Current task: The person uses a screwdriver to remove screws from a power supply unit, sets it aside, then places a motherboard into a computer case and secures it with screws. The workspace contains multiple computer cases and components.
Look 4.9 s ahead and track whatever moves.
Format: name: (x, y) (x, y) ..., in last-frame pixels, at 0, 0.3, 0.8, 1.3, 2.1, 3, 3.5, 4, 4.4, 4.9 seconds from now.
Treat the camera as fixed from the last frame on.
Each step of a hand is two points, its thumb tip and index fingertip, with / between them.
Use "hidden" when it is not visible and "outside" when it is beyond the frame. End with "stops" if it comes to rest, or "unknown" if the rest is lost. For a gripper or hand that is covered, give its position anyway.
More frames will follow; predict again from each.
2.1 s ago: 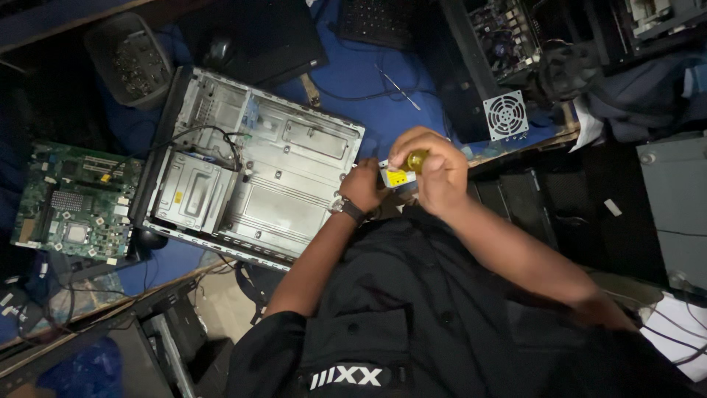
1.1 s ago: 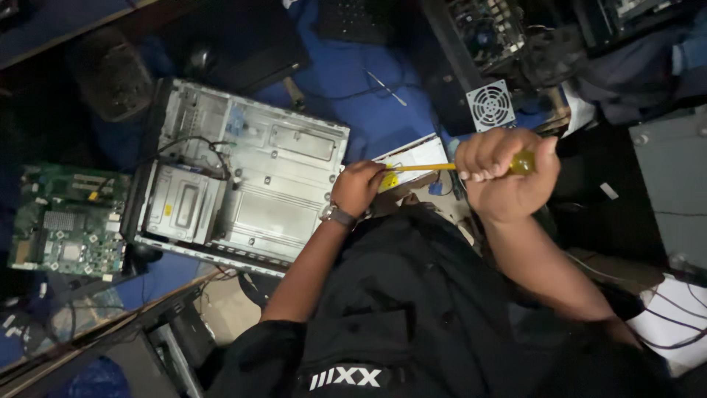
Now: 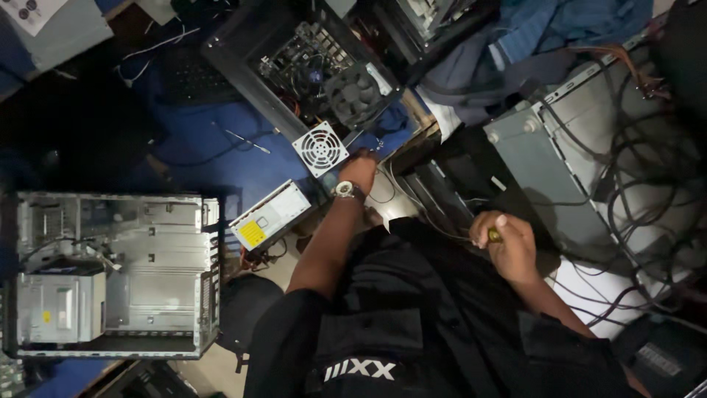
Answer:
yellow-handled screwdriver: (492, 234) (493, 228) (479, 221) (443, 230) (427, 245) hidden hidden (435, 224) (406, 203) (361, 249)
silver power supply with yellow label and wires: (271, 216) (271, 216) (271, 216) (283, 209) (254, 185) (181, 73) (186, 71) (189, 83) stops
open silver computer case: (116, 274) (116, 274) (116, 274) (116, 274) (116, 274) (116, 274) (116, 274) (118, 274) (141, 259) (156, 247)
left hand: (371, 162)/(375, 156) (361, 164)/(366, 154) (341, 215)/(329, 201) (283, 222)/(268, 194) (261, 192)/(246, 186) (179, 57)/(191, 88) (182, 61)/(186, 76) (221, 234)/(216, 227) (211, 345)/(198, 324) (208, 327)/(207, 320)
right hand: (503, 215)/(483, 241) (503, 209)/(486, 235) (481, 202)/(473, 227) (440, 207)/(439, 229) (425, 222)/(421, 242) (443, 260)/(434, 278) (440, 258)/(432, 273) (418, 218)/(422, 228) (389, 215)/(400, 218) (340, 259)/(350, 266)

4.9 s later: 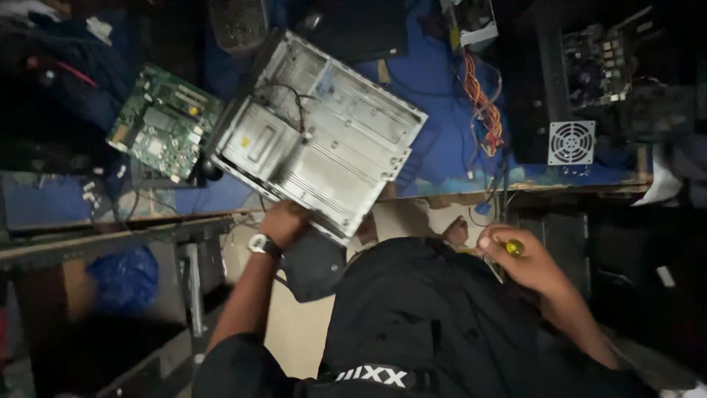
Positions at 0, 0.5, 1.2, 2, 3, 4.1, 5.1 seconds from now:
yellow-handled screwdriver: (508, 247) (501, 268) (501, 259) (483, 286) (448, 269) (475, 283) (492, 286)
open silver computer case: (318, 135) (365, 142) (357, 132) stops
green motherboard: (165, 123) (165, 123) (165, 123) (174, 123) (144, 108) (384, 144) (386, 158)
left hand: (307, 225)/(309, 219) (404, 228)/(404, 220) (318, 165)/(316, 156) (183, 117)/(189, 108) (149, 141)/(128, 113) (376, 158)/(383, 134) (381, 167)/(391, 149)
right hand: (483, 243)/(482, 254) (481, 254)/(472, 266) (479, 254)/(474, 259) (458, 278)/(460, 276) (423, 264)/(433, 267) (455, 270)/(460, 280) (471, 272)/(473, 284)

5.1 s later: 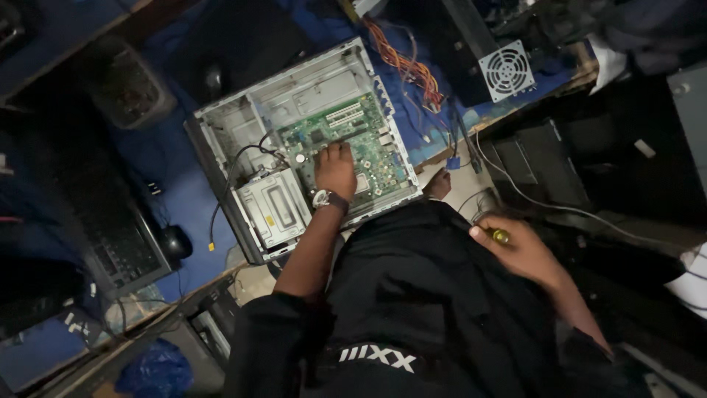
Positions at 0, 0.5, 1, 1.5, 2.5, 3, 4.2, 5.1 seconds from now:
yellow-handled screwdriver: (497, 234) (506, 231) (507, 228) (500, 222) (484, 234) (486, 231) (491, 203) (502, 177)
left hand: (345, 164)/(346, 143) (352, 161)/(355, 140) (357, 158)/(359, 138) (362, 152)/(360, 137) (362, 155)/(357, 137) (362, 156)/(357, 138) (355, 169)/(352, 147) (352, 171)/(343, 147)
right hand: (473, 231)/(479, 239) (480, 229)/(486, 239) (481, 224)/(486, 236) (473, 219)/(478, 231) (459, 232)/(468, 243) (460, 228)/(468, 239) (467, 209)/(470, 211) (477, 186)/(481, 192)

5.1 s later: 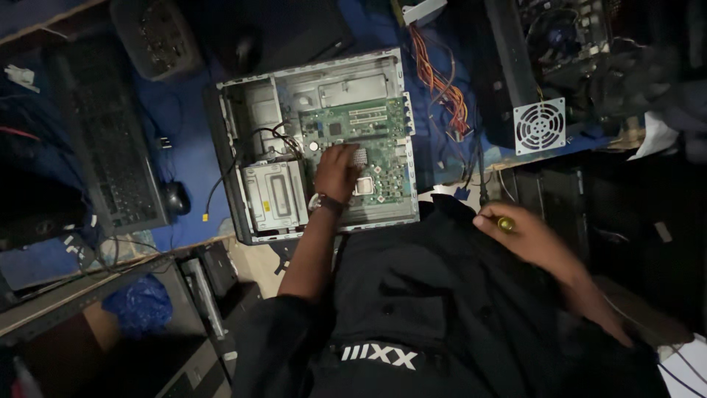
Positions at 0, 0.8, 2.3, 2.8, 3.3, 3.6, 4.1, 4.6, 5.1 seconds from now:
yellow-handled screwdriver: (503, 222) (519, 224) (525, 222) (506, 233) (495, 253) (493, 256) (490, 257) (489, 253) (488, 250)
green motherboard: (356, 153) (360, 153) (365, 152) (373, 150) stops
left hand: (360, 169)/(357, 145) (360, 165)/(361, 146) (368, 167)/(364, 145) (377, 162)/(374, 144) stops
right hand: (475, 225)/(477, 230) (491, 224)/(493, 228) (497, 222)/(501, 230) (481, 235)/(485, 232) (469, 247)/(475, 250) (466, 248)/(471, 252) (462, 249)/(467, 254) (463, 245)/(470, 253) (462, 241)/(467, 247)

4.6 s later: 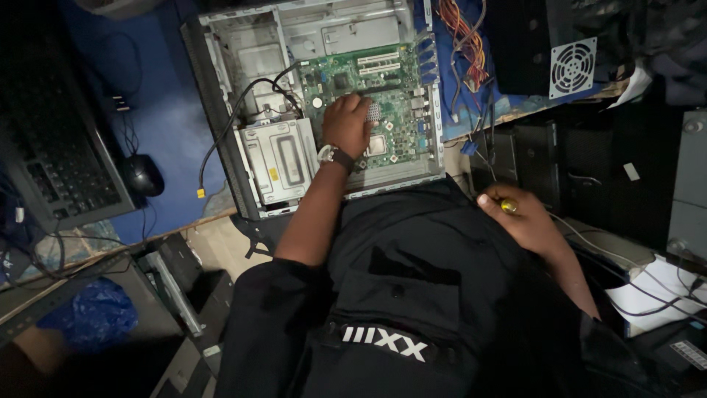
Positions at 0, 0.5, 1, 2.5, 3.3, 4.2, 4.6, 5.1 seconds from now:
left hand: (372, 123)/(369, 101) (374, 124)/(371, 104) (376, 125)/(372, 102) (336, 171)/(336, 171) (334, 169)/(336, 170) (353, 126)/(352, 104) stops

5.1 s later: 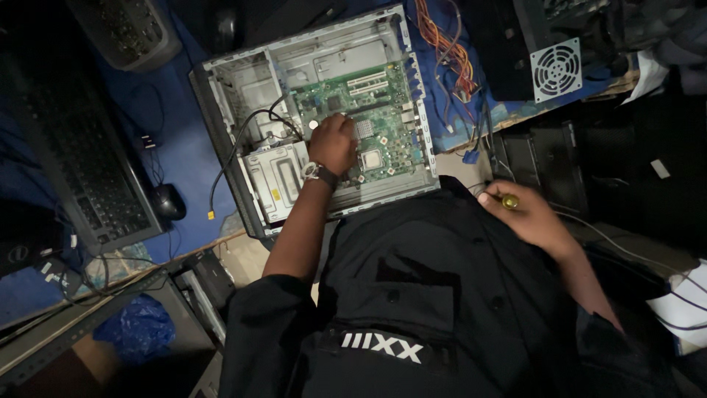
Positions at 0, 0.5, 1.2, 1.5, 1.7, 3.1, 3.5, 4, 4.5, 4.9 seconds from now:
yellow-handled screwdriver: (507, 201) (509, 199) (511, 198) (514, 197) (519, 196) (510, 195) (507, 197) (502, 195) (499, 188) (499, 190)
left hand: (354, 143)/(353, 121) (356, 145)/(355, 124) (361, 149)/(358, 130) (358, 142)/(361, 129) (359, 141)/(362, 125) (368, 135)/(370, 121) (369, 139)/(372, 123) (365, 144)/(369, 120) (365, 146)/(365, 124) (361, 148)/(360, 125)
right hand: (481, 199)/(485, 208) (482, 196)/(486, 204) (485, 195)/(491, 203) (487, 196)/(491, 203) (492, 196)/(495, 197) (482, 197)/(486, 199) (482, 198)/(484, 199) (477, 195)/(483, 202) (475, 189)/(479, 195) (473, 192)/(478, 198)

